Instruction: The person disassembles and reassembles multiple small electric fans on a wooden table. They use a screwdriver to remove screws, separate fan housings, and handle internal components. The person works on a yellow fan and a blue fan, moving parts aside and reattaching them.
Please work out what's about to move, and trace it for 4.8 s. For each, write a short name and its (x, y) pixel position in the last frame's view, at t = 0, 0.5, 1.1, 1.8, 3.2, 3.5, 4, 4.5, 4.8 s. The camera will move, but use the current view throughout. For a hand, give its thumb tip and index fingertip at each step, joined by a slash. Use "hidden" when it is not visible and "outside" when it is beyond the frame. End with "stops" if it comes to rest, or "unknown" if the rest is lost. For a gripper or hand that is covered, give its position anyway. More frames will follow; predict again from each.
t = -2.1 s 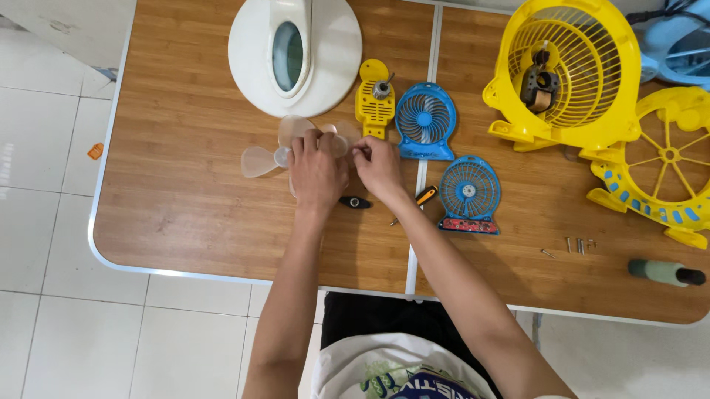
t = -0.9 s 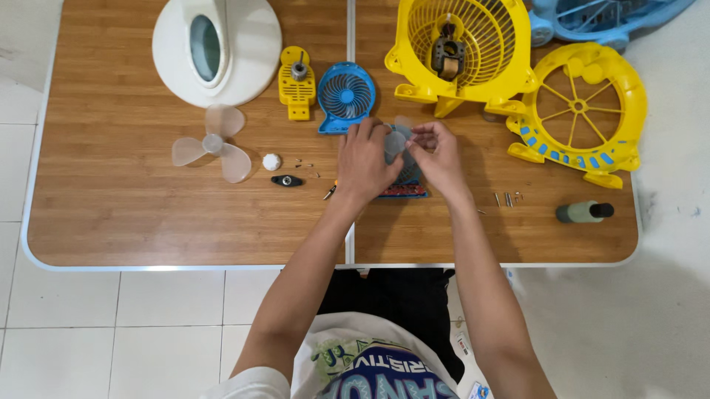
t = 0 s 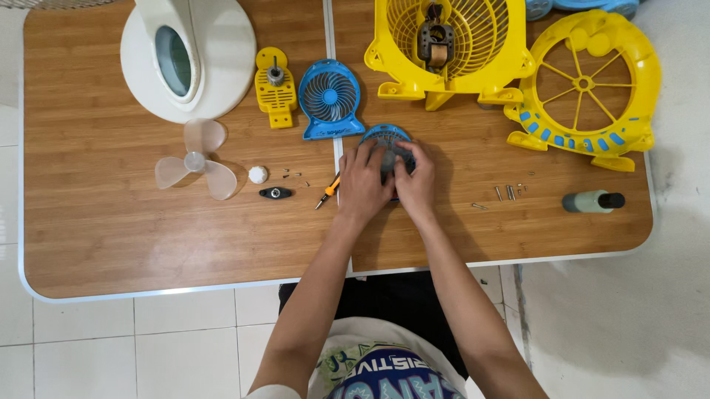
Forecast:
left hand: (390, 175)/(383, 145) (390, 172)/(380, 145) (392, 169)/(381, 144) (389, 174)/(380, 151) (380, 156)/(380, 152) (380, 158)/(379, 152) (379, 159)/(380, 153) (371, 157)/(368, 139) (341, 153)/(339, 133)
right hand: (399, 159)/(398, 145) (397, 158)/(399, 147) (397, 159)/(397, 148) (394, 160)/(395, 154) (394, 162)/(395, 152) (395, 163)/(395, 153) (395, 161)/(394, 151) (388, 159)/(389, 147) (381, 166)/(381, 152)

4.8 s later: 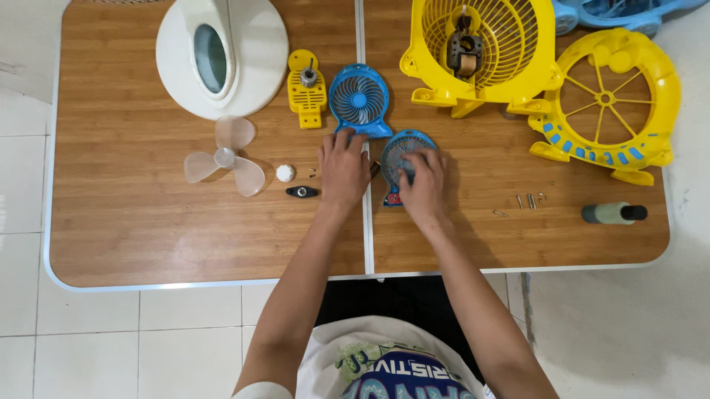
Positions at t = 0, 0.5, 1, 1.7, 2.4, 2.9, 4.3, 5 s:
blue fan rear housing with battery: (406, 164) (407, 163) (404, 165) (405, 176) (414, 207) hidden hidden hidden
blue fan front cover with spiral grille: (359, 101) (359, 101) (356, 101) (378, 126) (411, 161) (412, 174) stops
left hand: (364, 156)/(364, 137) (361, 155)/(365, 138) (355, 145)/(360, 135) (367, 166)/(374, 150) (387, 215)/(381, 168) (407, 223)/(375, 163) (404, 228)/(380, 168) (398, 218)/(382, 166)
right hand: (403, 171)/(404, 158) (406, 176)/(404, 156) (405, 177)/(408, 151) (407, 168)/(411, 151) (427, 162)/(441, 141) (427, 178)/(445, 152) (432, 167)/(438, 158) (431, 179)/(442, 167)

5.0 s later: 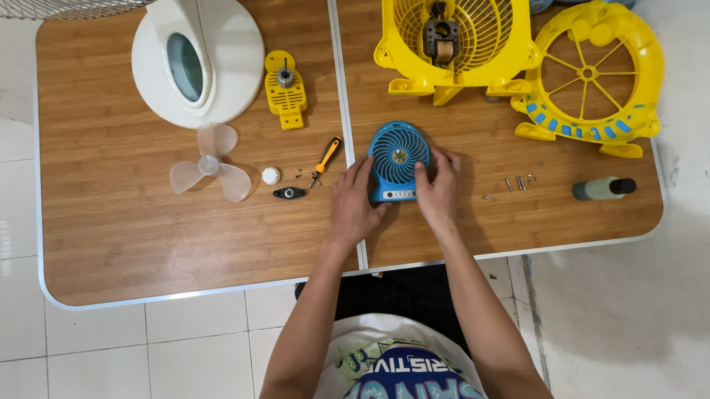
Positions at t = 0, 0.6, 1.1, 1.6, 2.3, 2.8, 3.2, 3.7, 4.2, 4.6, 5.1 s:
blue fan front cover with spiral grille: (398, 161) (399, 159) (398, 157) (388, 150) stops
left hand: (390, 207)/(369, 155) (387, 205)/(370, 154) (384, 201)/(373, 173) (371, 191)/(364, 172) (370, 191)/(366, 173) (368, 192)/(365, 174) (368, 193)/(364, 175) (366, 193)/(364, 176) (370, 195)/(364, 181) (379, 174)/(356, 141) (382, 180)/(356, 141)
right hand: (420, 164)/(431, 151) (419, 165)/(433, 150) (420, 165)/(432, 145) (422, 194)/(414, 169) (414, 186)/(410, 169) (413, 187)/(409, 169) (415, 191)/(409, 171) (420, 190)/(411, 176) (416, 194)/(410, 180) (399, 175)/(415, 145) (397, 177)/(423, 142)

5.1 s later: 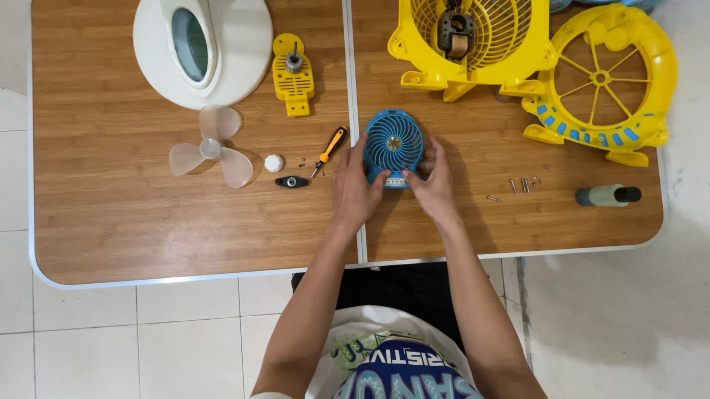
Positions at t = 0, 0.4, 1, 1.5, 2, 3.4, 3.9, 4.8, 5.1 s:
blue fan front cover with spiral grille: (394, 147) (396, 155) (413, 139) hidden hidden hidden hidden hidden hidden
orange and black screwdriver: (331, 149) (331, 149) (331, 149) (331, 149) (331, 149) (331, 149) (331, 149) (342, 134) (343, 134)
left hand: (388, 176)/(363, 134) (386, 170)/(362, 128) (384, 148)/(369, 123) (387, 154)/(362, 135) (392, 171)/(377, 136) (414, 204)/(391, 133) (414, 191)/(384, 129) (351, 150)/(338, 124) (339, 146)/(336, 127)
right hand: (402, 172)/(431, 138) (415, 160)/(425, 140) (419, 168)/(436, 151) (416, 189)/(415, 169) (466, 143)/(455, 135) (453, 148)/(447, 139) (452, 141)/(451, 132) (384, 158)/(382, 133) (380, 157)/(380, 135)

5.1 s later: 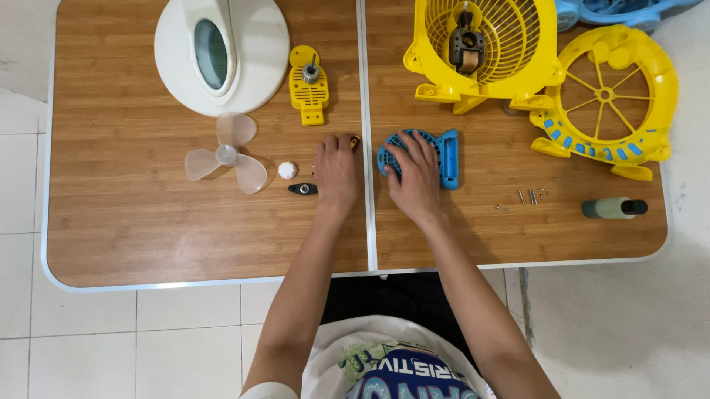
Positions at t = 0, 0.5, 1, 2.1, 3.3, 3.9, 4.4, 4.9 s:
orange and black screwdriver: (353, 144) (320, 146) (298, 178) (322, 159) (344, 154) (373, 148) (393, 125) (394, 128)
tiny screw: hidden hidden (334, 179) (364, 175) (376, 175) (389, 164) hidden hidden
left hand: (347, 157)/(345, 138) (326, 147)/(312, 125) (303, 178)/(283, 161) (329, 161)/(304, 142) (354, 166)/(321, 135) (379, 165)/(355, 127) (384, 138)/(390, 108) (388, 140)/(394, 109)
right hand: (387, 168)/(387, 146) (376, 167)/(373, 159) (353, 184)/(336, 179) (364, 176)/(368, 168) (377, 177)/(379, 170) (392, 169)/(394, 157) (389, 148)/(390, 134) (390, 148)/(391, 136)

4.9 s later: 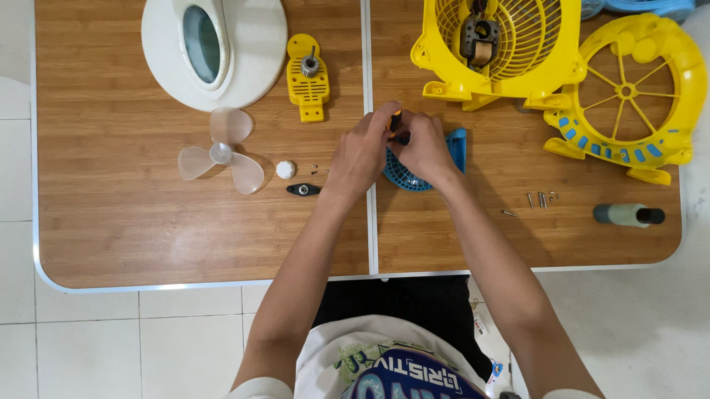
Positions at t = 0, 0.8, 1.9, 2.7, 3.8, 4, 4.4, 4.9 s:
orange and black screwdriver: (394, 123) (394, 131) (395, 140) (396, 146) (394, 141) (396, 141) (398, 138) (399, 134)
left hand: (388, 133)/(395, 101) (388, 139)/(394, 111) (390, 147)/(396, 123) (392, 151)/(401, 133) (393, 144)/(398, 130) (395, 144)/(401, 130) (402, 145)/(405, 126) (400, 139)/(402, 122)
right hand: (390, 142)/(391, 129) (399, 152)/(399, 139) (393, 155)/(391, 147) (390, 157)/(392, 143) (393, 154)/(393, 151) (391, 156)/(395, 149) (390, 152)/(392, 139) (394, 152)/(393, 141)

